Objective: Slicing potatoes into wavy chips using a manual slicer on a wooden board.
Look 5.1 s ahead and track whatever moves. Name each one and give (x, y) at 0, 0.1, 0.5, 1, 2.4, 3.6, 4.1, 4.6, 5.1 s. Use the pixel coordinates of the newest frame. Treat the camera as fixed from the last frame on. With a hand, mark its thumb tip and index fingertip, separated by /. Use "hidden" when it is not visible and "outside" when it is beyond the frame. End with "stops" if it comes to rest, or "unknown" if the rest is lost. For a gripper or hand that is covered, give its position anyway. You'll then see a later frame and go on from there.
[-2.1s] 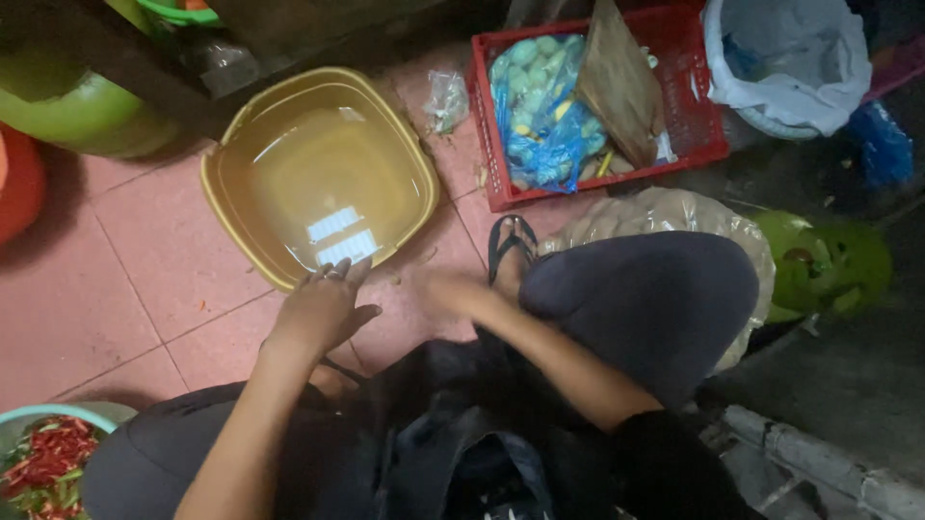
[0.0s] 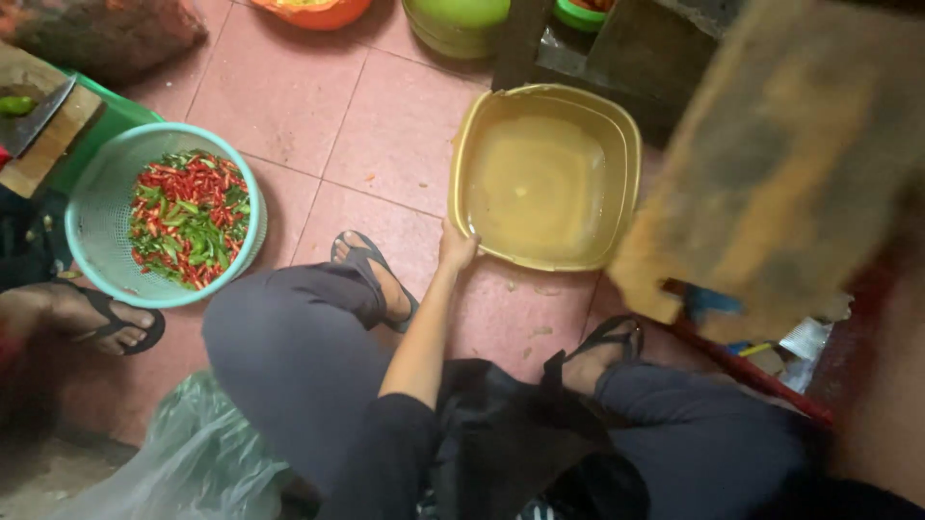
yellow plastic basin: (546, 178) (531, 201) stops
wooden cutting board: hidden (731, 157) (387, 111) (179, 122) (228, 152) (225, 100) (234, 73) (439, 233) (474, 243)
left hand: (477, 228)/(448, 210) (481, 204)/(437, 188) (337, 126)/(325, 97) (114, 115)/(89, 91) (163, 143)/(149, 116) (189, 123)/(153, 89) (214, 93)/(187, 67) (385, 240)/(384, 236) (410, 244)/(398, 250)

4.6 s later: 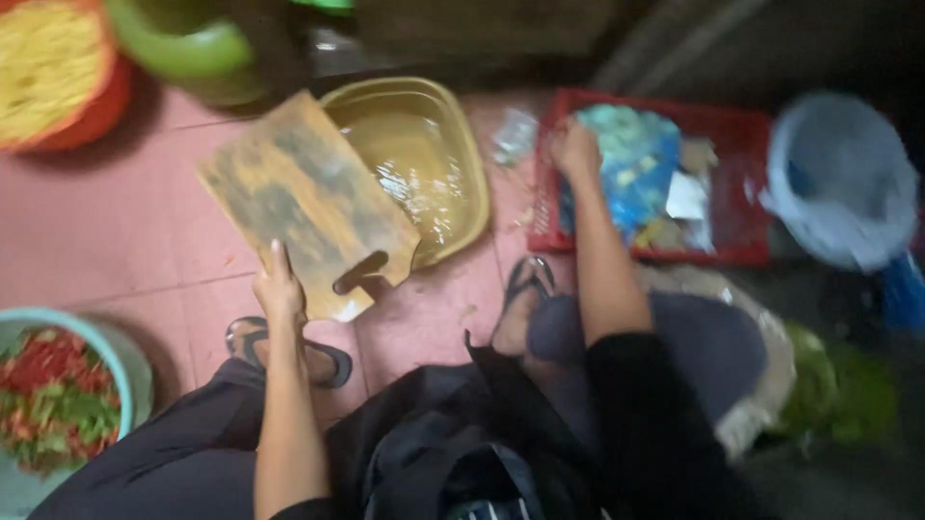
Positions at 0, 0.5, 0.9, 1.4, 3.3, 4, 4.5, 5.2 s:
wooden cutting board: (308, 202) (346, 207) (308, 203) (339, 201) (334, 204) stops
wavy metal slicer with wooden handle: (687, 196) (687, 196) (687, 196) (711, 205) (824, 89) outside outside (358, 177)
peeled yellow potato: hidden hidden hidden hidden hidden hidden (604, 172) (361, 213)
left hand: (276, 239)/(279, 238) (312, 237)/(308, 250) (289, 233)/(296, 246) (307, 231)/(307, 239) (387, 185)/(368, 169) (631, 201)/(636, 194) (608, 190)/(606, 160) (367, 221)/(346, 204)
right hand: (565, 129)/(568, 123) (693, 202)/(697, 196) (685, 211)/(699, 214) (689, 228)/(699, 223) (878, 153)/(854, 144) outside (875, 97)/(914, 57) (382, 180)/(384, 158)

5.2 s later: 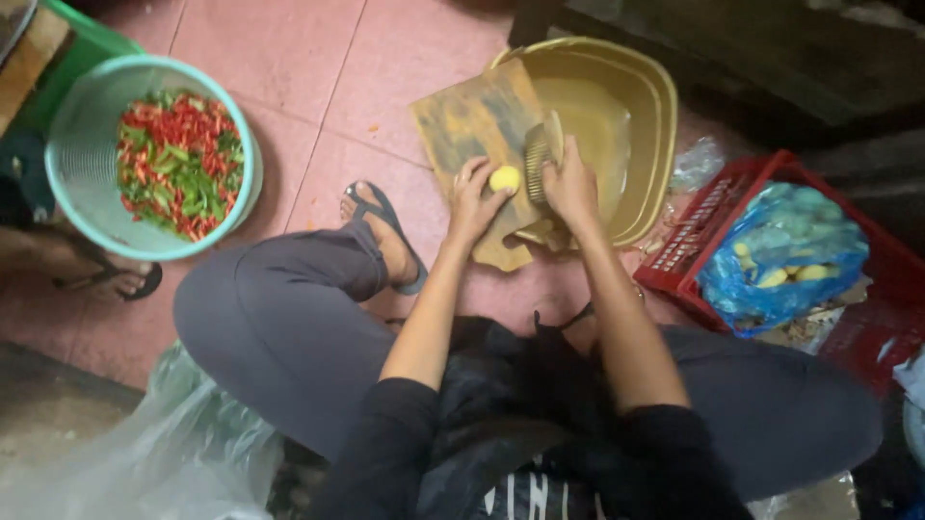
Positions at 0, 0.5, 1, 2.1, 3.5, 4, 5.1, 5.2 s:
wavy metal slicer with wooden handle: (542, 157) (511, 152) (500, 144) (498, 152) (546, 155) (527, 151) (579, 173) (562, 172)
peeled yellow potato: (504, 179) (496, 175) (495, 176) (492, 175) (527, 182) stops
left hand: (505, 189)/(496, 164) (495, 176)/(492, 168) (492, 175)/(489, 171) (489, 177)/(483, 171) (523, 183)/(522, 172) (520, 184)/(518, 179) (528, 198)/(534, 172) (527, 200)/(525, 173)
right hand: (547, 160)/(560, 138) (517, 170)/(527, 147) (507, 169)/(511, 145) (508, 176)/(512, 149) (552, 177)/(560, 144) (539, 173)/(539, 150) (586, 177)/(598, 157) (568, 179)/(578, 154)

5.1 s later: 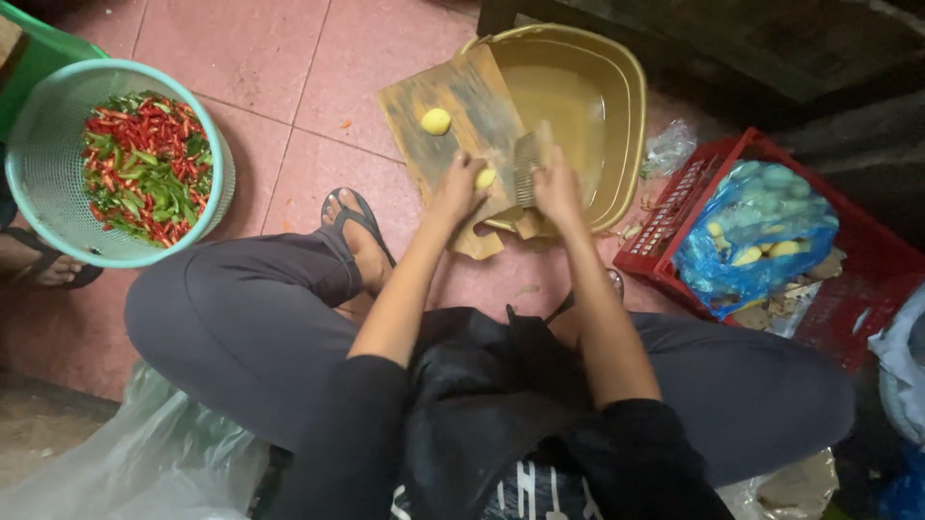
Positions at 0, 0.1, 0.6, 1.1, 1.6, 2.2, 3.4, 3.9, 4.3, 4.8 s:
wooden cutting board: (460, 144) (460, 144) (460, 144) (460, 144) (460, 144) (460, 144) (456, 152) (492, 143) (518, 151) (506, 181)
wavy metal slicer with wooden handle: (530, 162) (514, 160) (483, 155) (485, 160) (483, 150) (517, 154) (636, 174) (640, 170) outside hidden
left hand: (484, 188)/(489, 162) (482, 189)/(479, 162) (470, 183)/(471, 175) (472, 184)/(472, 179) (472, 181)/(471, 174) (486, 182)/(474, 159) (434, 188)/(429, 171) (465, 180)/(466, 168) (490, 179)/(488, 165) (466, 193)/(468, 183)
right hand: (537, 165)/(548, 146) (519, 167)/(528, 143) (490, 176)/(495, 156) (491, 180)/(495, 162) (488, 172)/(496, 152) (517, 163)/(531, 147) (651, 171)/(647, 169) (648, 160)/(651, 165) outside outside

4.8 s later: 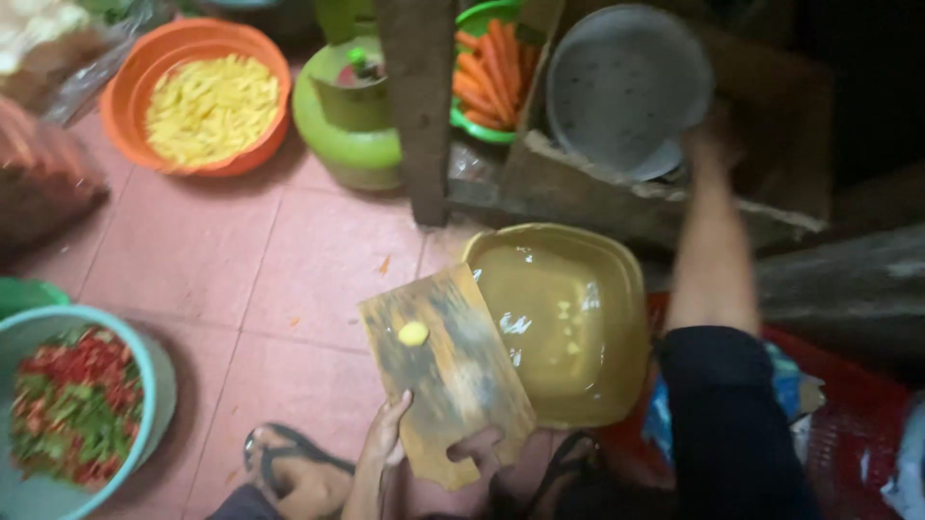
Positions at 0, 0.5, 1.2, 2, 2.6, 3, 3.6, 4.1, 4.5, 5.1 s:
wooden cutting board: (447, 373) (298, 298) (319, 402) (336, 428) stops
wavy metal slicer with wooden handle: hidden hidden (408, 298) (408, 393) (386, 397) (388, 394) (406, 381) (392, 382) (381, 380) (415, 386)
peeled yellow potato half: (412, 334) (412, 334) (412, 334) (337, 411) (361, 430) (361, 440) (379, 420) (371, 420) (366, 415) (381, 426)
white plastic colander bowl: (629, 91) (670, 170) (388, 364) (338, 441) stops
left hand: (408, 389)/(414, 371) (260, 332)/(276, 314) (299, 415)/(297, 416) (366, 394)/(356, 373) (392, 410)/(389, 406) (374, 394)/(372, 387) (391, 389)/(389, 385) (397, 400)/(393, 399) (391, 401)/(388, 396) (411, 412)/(394, 385)
right hand: (692, 114)/(716, 112) (664, 134)/(665, 132) (407, 326)/(408, 300) (418, 413)/(421, 390) (397, 413)/(400, 387) (397, 410)/(403, 387) (412, 389)/(415, 371) (399, 399)/(402, 387) (394, 399)/(395, 390) (421, 395)/(422, 380)

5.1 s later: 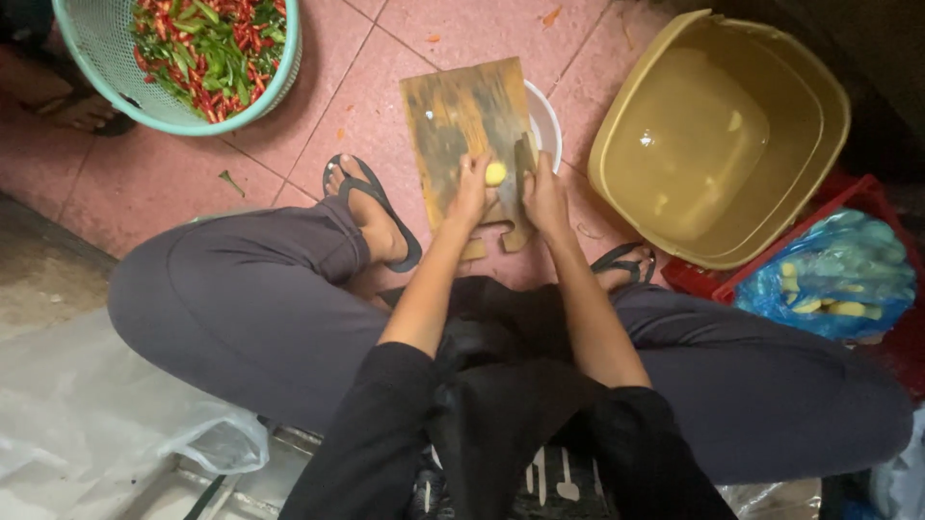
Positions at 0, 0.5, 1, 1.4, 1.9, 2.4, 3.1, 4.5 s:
wavy metal slicer with wooden handle: (526, 157) (506, 151) (497, 144) (505, 135) (491, 148) (488, 150) (561, 128) (486, 153)
peeled yellow potato half: (494, 173) (494, 175) (486, 171) (486, 163) (483, 168) (485, 172) (507, 150) (486, 175)
left hand: (497, 190)/(492, 155) (495, 182)/(495, 166) (486, 185)/(488, 161) (489, 180)/(484, 153) (481, 181)/(475, 162) (484, 180)/(481, 166) (512, 163)/(506, 132) (486, 183)/(484, 169)
right hand: (527, 169)/(536, 153) (509, 168)/(519, 154) (499, 165)/(507, 154) (507, 156)/(513, 139) (499, 168)/(501, 143) (498, 170)/(500, 146) (562, 130)/(574, 106) (497, 171)/(500, 154)

